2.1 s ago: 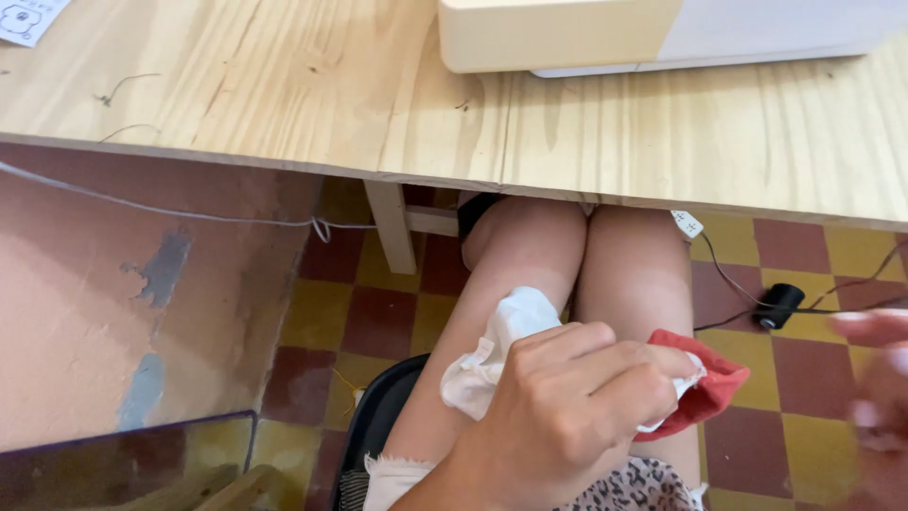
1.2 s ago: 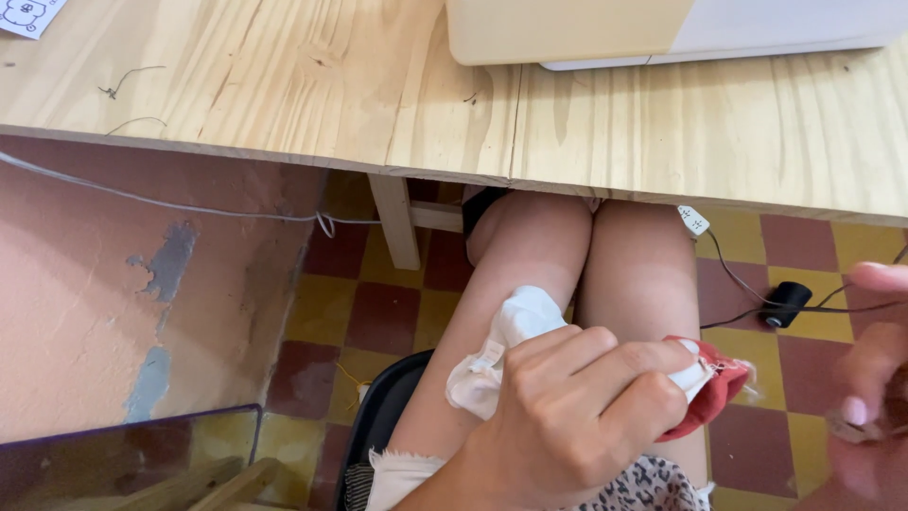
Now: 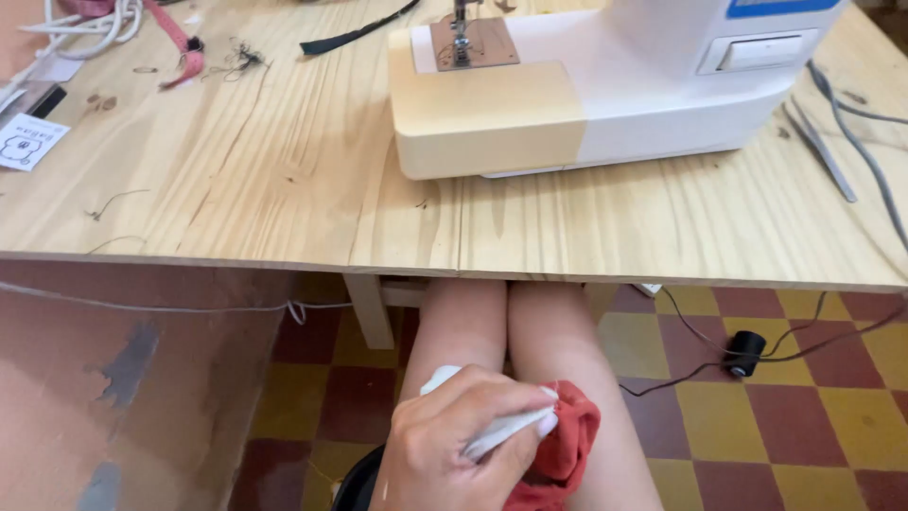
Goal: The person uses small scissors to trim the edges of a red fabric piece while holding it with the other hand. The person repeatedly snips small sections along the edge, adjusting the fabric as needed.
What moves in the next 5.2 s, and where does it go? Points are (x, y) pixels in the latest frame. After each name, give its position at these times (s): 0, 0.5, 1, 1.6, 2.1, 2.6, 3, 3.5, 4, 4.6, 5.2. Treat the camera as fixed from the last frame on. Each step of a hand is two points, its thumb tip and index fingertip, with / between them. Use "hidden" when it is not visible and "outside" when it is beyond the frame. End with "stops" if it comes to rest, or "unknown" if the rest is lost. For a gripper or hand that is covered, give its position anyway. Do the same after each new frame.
red and white fabric piece: (546, 437) (613, 396) (638, 385) (614, 395) (584, 399) (592, 405) (590, 410) (588, 417) (576, 421) stops
small black thread snips: (780, 399) (812, 402) (779, 321) (737, 347) (684, 396) (690, 394) (684, 384) (685, 385) (681, 387) (688, 388) (687, 395)
left hand: (546, 412)/(549, 402) (653, 377)/(635, 375) (649, 365)/(646, 343) (612, 338)/(615, 341) (602, 333)/(619, 340) (597, 339)/(616, 342) (586, 333)/(612, 340) (593, 336)/(615, 341) (566, 334)/(595, 356) (570, 341)/(603, 366) (592, 357)/(602, 378)

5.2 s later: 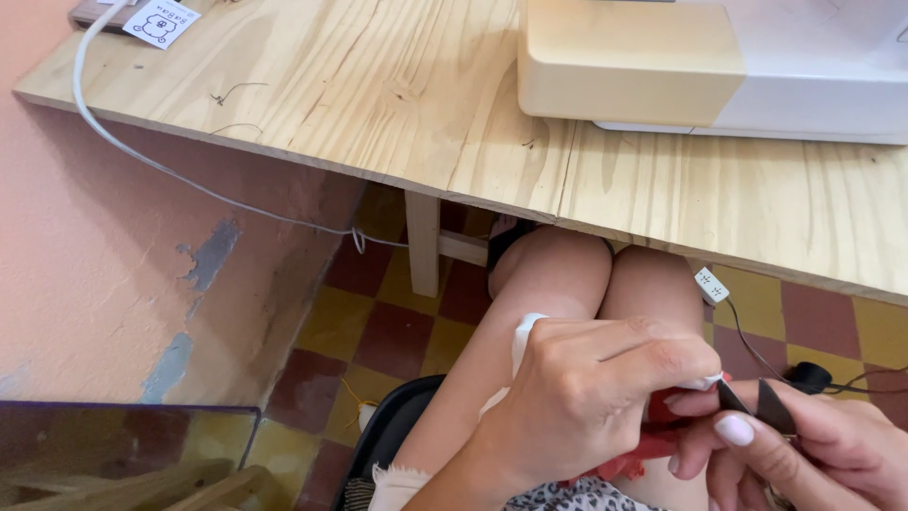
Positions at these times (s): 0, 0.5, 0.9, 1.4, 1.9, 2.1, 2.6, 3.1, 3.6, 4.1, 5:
small black thread snips: (763, 426) (760, 422) (858, 466) (746, 425) (745, 428) (744, 425) (739, 417) (734, 402) (730, 420) (733, 424) (846, 449)
left hand: (691, 358)/(705, 378) (669, 349)/(706, 386) (660, 347)/(698, 376) (649, 334)/(704, 368) (660, 336)/(702, 370) (644, 334)/(704, 373) (637, 332)/(702, 365) (647, 335)/(699, 368) (643, 336)/(696, 368) (638, 343)/(693, 378) (617, 340)/(684, 350)
right hand: (728, 426)/(676, 406) (723, 427)/(679, 417) (899, 382)/(845, 373) (708, 426)/(665, 419) (719, 430)/(672, 431) (714, 426)/(672, 435) (712, 420)/(675, 441) (709, 396)/(675, 429) (709, 416)/(673, 449) (712, 419)/(677, 456) (841, 487)/(845, 346)

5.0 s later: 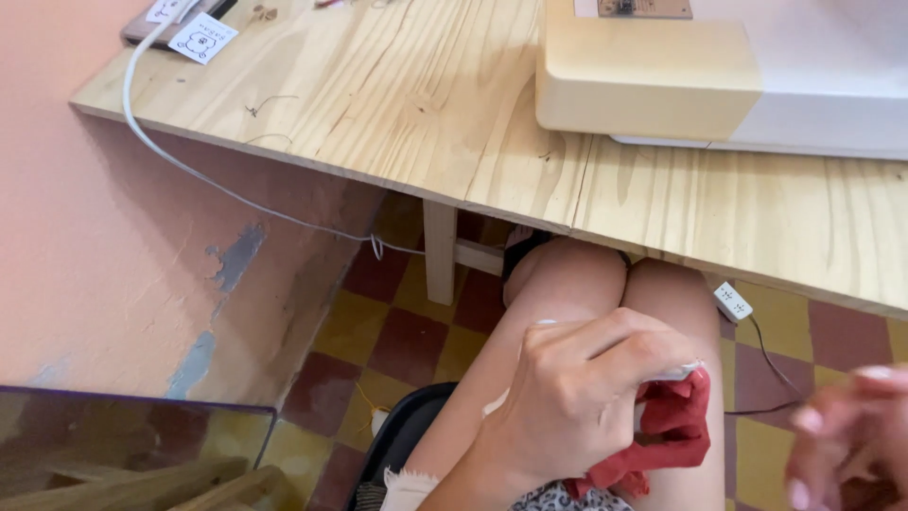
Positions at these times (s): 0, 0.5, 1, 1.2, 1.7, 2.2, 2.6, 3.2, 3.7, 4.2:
red and white fabric piece: (667, 419) (666, 427) (703, 448) (704, 436) (694, 430) (725, 397) (745, 380) (729, 380) (732, 379) (709, 407)
small black thread snips: (858, 471) (771, 402) (833, 437) (838, 427) (784, 458) (767, 445) (772, 440) (751, 440) (758, 436) (858, 449)
left hand: (623, 351)/(687, 363) (680, 370)/(682, 360) (710, 389)/(712, 398) (721, 384)/(721, 390) (729, 371)/(729, 367) (735, 379)/(745, 374) (737, 392)/(744, 380) (725, 368)/(730, 377) (729, 368)/(740, 378) (702, 358)/(717, 356)
right hand: (852, 509)/(858, 367) (694, 390)/(687, 362) (743, 430)/(753, 438) (752, 417)/(753, 419) (746, 439)/(696, 402) (733, 449)/(698, 398) (738, 414)/(687, 423) (783, 443)/(708, 439) (776, 420)/(722, 429) (894, 478)/(782, 397)

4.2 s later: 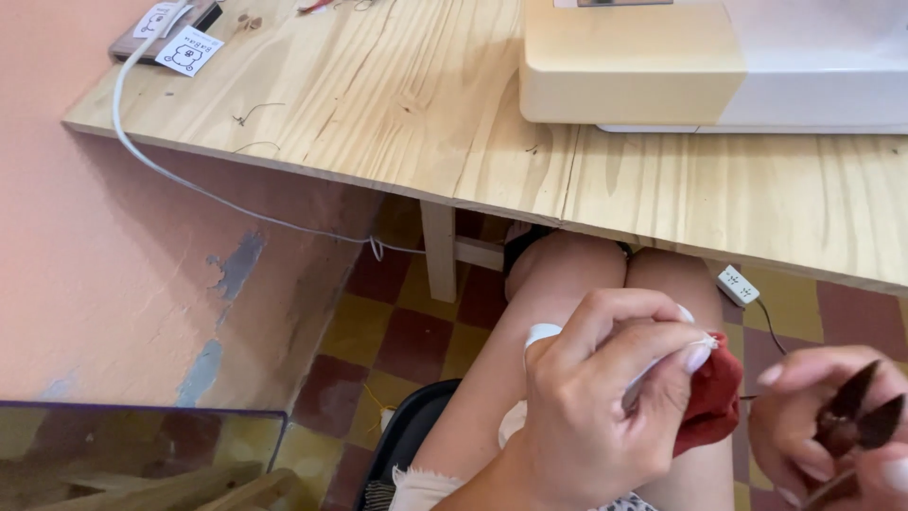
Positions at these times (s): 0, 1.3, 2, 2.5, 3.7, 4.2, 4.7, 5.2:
red and white fabric piece: (698, 390) (684, 409) (672, 405) (670, 391) (707, 412) (695, 405) (693, 424) (713, 455)
small black thread snips: (851, 426) (848, 449) (767, 426) (761, 420) (860, 437) (850, 407) (793, 428) (813, 434)
left hand: (689, 341)/(705, 339) (704, 357)/(691, 353) (704, 356)/(701, 342) (705, 361)/(702, 355) (689, 376)/(707, 369) (712, 356)/(720, 356) (718, 375)/(734, 363) (736, 402)/(747, 401)
right hand: (886, 453)/(775, 377) (854, 391)/(843, 454) (712, 396)/(692, 479) (710, 390)/(686, 462) (764, 375)/(749, 381) (805, 381)/(797, 362) (759, 410)/(751, 402) (774, 424)/(769, 412)

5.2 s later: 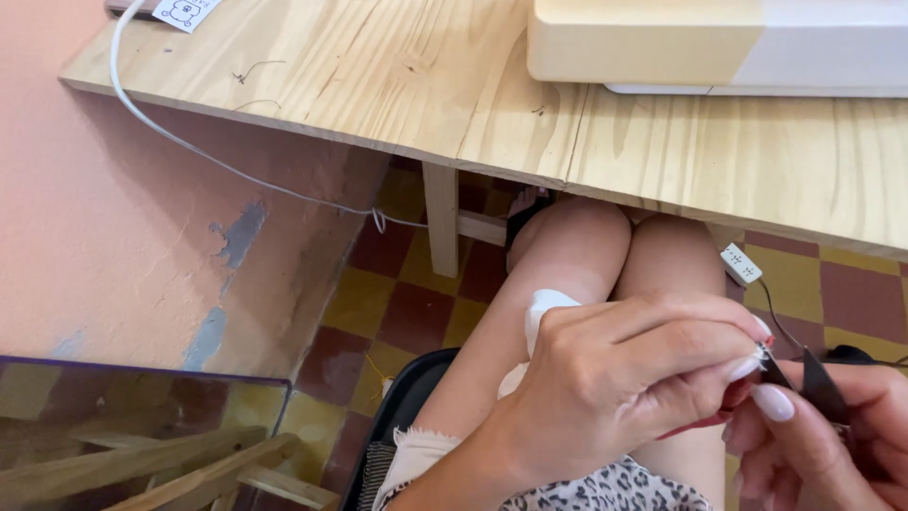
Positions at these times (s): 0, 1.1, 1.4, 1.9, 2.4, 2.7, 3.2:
red and white fabric piece: (709, 409) (690, 387) (686, 388) (685, 387) (725, 405) (705, 396) (709, 401)
small black thread snips: (809, 397) (782, 396) (782, 390) (784, 386) (823, 356) (855, 382) (872, 399)
left hand: (735, 358)/(746, 357) (709, 325)/(722, 324) (709, 325)/(723, 322) (712, 326)/(720, 320) (737, 353)/(742, 348) (714, 333)/(723, 335) (738, 381)/(748, 350)
right hand: (771, 388)/(766, 378) (754, 391)/(743, 375) (752, 380)/(738, 363) (754, 374)/(743, 365) (841, 375)/(789, 406) (764, 359)/(750, 366) (811, 369)/(782, 384)

